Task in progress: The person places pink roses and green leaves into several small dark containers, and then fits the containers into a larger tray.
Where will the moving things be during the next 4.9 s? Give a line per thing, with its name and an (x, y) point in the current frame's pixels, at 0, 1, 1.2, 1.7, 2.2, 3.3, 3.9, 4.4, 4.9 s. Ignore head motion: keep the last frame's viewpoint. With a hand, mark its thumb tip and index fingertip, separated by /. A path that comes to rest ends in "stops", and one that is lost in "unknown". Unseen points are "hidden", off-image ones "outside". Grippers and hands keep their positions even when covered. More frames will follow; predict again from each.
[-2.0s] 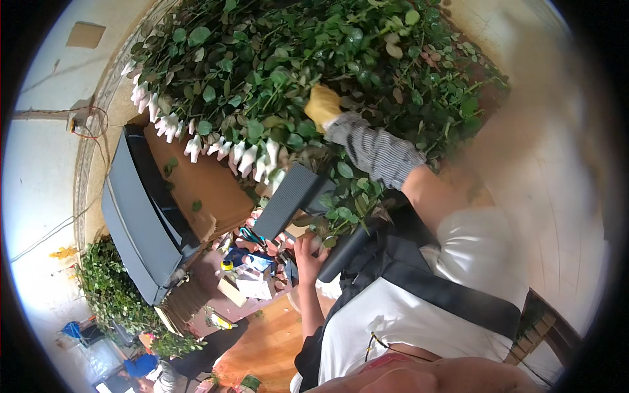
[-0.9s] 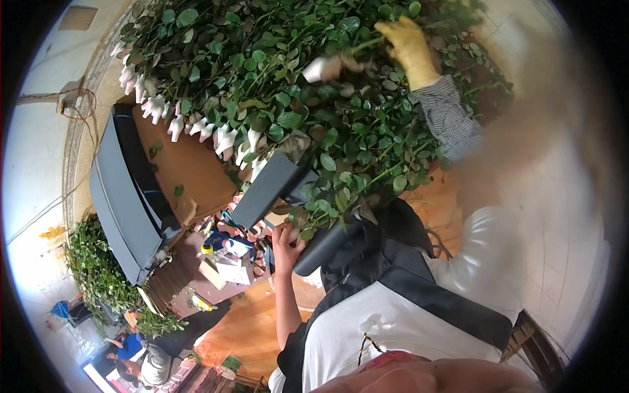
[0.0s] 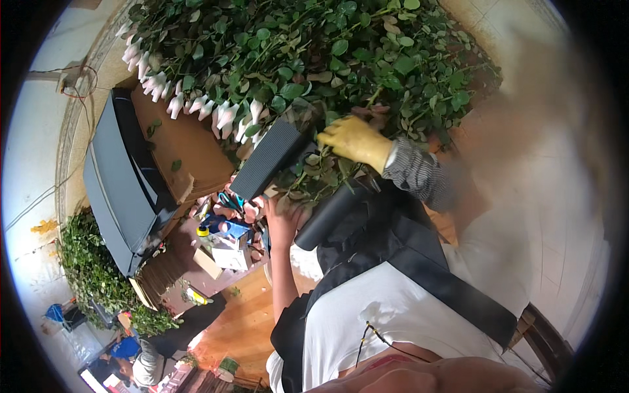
pink rose with leafy stem: hidden hidden hidden (320, 50) (371, 29) (346, 152) (338, 151) stops
pink rose with long leafy stem: hidden hidden hidden hidden hidden hidden (362, 33) outside (317, 89)
white mesh bud sleeve: hidden hidden hidden hidden (304, 86) (276, 189) (280, 194) stops
left hand: (299, 212)/(294, 204) (296, 210)/(286, 204) (294, 215)/(284, 207) (295, 211)/(283, 197) (302, 203)/(288, 191) (298, 206)/(280, 196) (296, 208)/(281, 205) (299, 204)/(283, 203) (308, 198)/(288, 193)
right hand: (341, 144)/(331, 143) (393, 44)/(387, 35) (359, 58)/(351, 53) (324, 51)/(315, 49) (407, 1)/outside (368, 135)/(356, 124) (375, 40)/(373, 32) outside (415, 42)/(401, 32)

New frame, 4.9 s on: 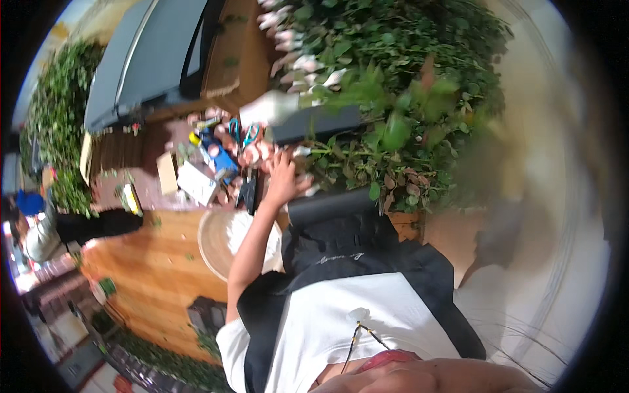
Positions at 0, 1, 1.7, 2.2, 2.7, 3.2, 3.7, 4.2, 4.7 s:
pink rose with leafy stem: (369, 155) (369, 155) (369, 155) (369, 155) (342, 153) stops
pink rose with long leafy stem: (393, 103) (370, 151) (339, 139) (339, 139) (339, 139) (353, 140) (356, 139) (359, 140) (342, 141)
white mesh bud sleeve: (302, 151) (302, 151) (302, 151) (302, 151) (297, 163) (265, 162) (297, 186) (294, 197) (206, 250)
white mesh bud sleeve: (268, 108) (301, 152) (297, 148) (297, 148) (297, 148) (297, 148) (302, 146) (298, 145) (218, 244)
left hand: (308, 181)/(294, 164) (306, 184)/(298, 166) (308, 196)/(301, 197) (297, 177)/(288, 181) (285, 169)/(281, 174) (259, 163)/(261, 167) (293, 155)/(287, 158) (298, 158)/(291, 159) (217, 243)/(198, 239)
right hand: (482, 129)/(477, 116) (429, 162)/(431, 149) (334, 187)/(334, 183) (323, 174)/(327, 171) (319, 167)/(324, 159) (324, 163)/(328, 160) (325, 150)/(327, 148) (323, 150)/(325, 149) (319, 159)/(319, 151)

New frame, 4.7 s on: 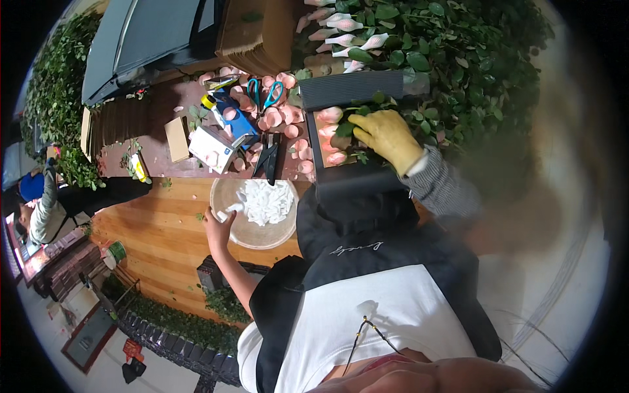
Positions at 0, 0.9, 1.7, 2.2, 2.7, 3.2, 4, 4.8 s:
left hand: (233, 206)/(213, 200) (316, 147)/(318, 137) (350, 163)/(341, 153) (355, 156)/(345, 156) (352, 157)/(342, 159) (341, 144)/(326, 130) (336, 129)/(323, 120) (341, 146)/(335, 149)
right hand: (358, 129)/(358, 120) (336, 159)/(344, 154) (350, 135)/(353, 130) (353, 128)/(354, 115) (348, 125)/(352, 125) (353, 127)/(354, 125) (348, 123)/(349, 111) (344, 128)/(347, 111)

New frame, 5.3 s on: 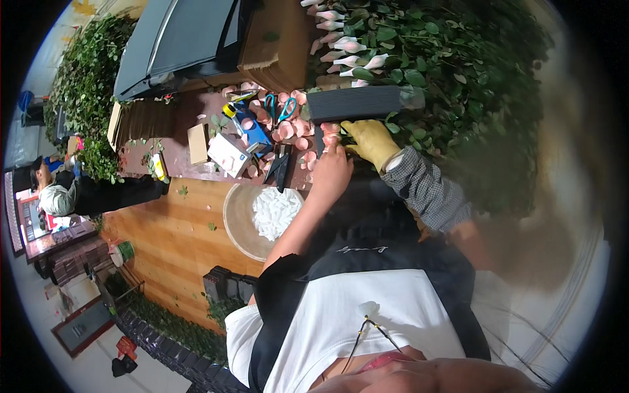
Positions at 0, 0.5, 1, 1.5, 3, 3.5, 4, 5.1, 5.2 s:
pink rose with long leafy stem: (391, 131) (392, 132) (405, 145) (408, 145) hidden hidden hidden hidden hidden
dark corrugated wrapping sheet: (362, 189) (362, 189) (362, 189) (364, 190) (341, 150) (381, 154) stops
small brown cardboard piece: (199, 143) (199, 143) (199, 143) (199, 143) (266, 144) (340, 153) (330, 154) (337, 135) (337, 135)
left hand: (350, 161)/(341, 150) (349, 162)/(341, 152) (343, 163)/(339, 151) (339, 173)/(339, 142) (269, 165)/(256, 139) (336, 150)/(327, 156) (342, 183)/(338, 166) (342, 182)/(345, 172) (340, 182)/(342, 171)
right hand: (348, 146)/(350, 130) (350, 129)/(353, 131) (338, 140)/(337, 132) (384, 211)/(376, 192) (355, 149)/(341, 129) (358, 149)/(348, 126) (362, 138)/(348, 120) (444, 165)/(440, 145) (452, 123)/(445, 103)

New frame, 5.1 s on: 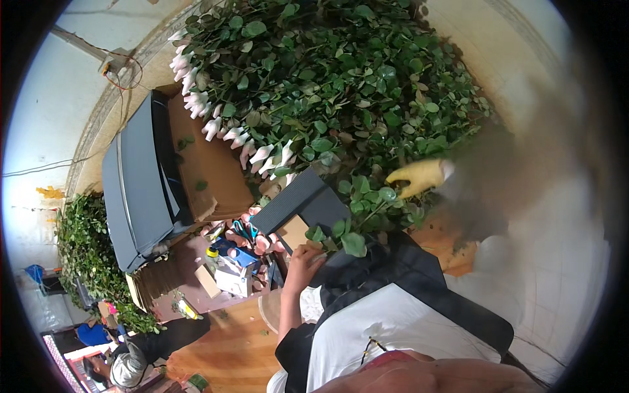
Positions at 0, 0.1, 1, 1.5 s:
pink rose with white sleeve: hidden hidden (360, 72) (396, 103)
right hand: (395, 191)/(383, 175) (374, 155)/(359, 140) (399, 57)/(387, 49) (388, 79)/(381, 64)

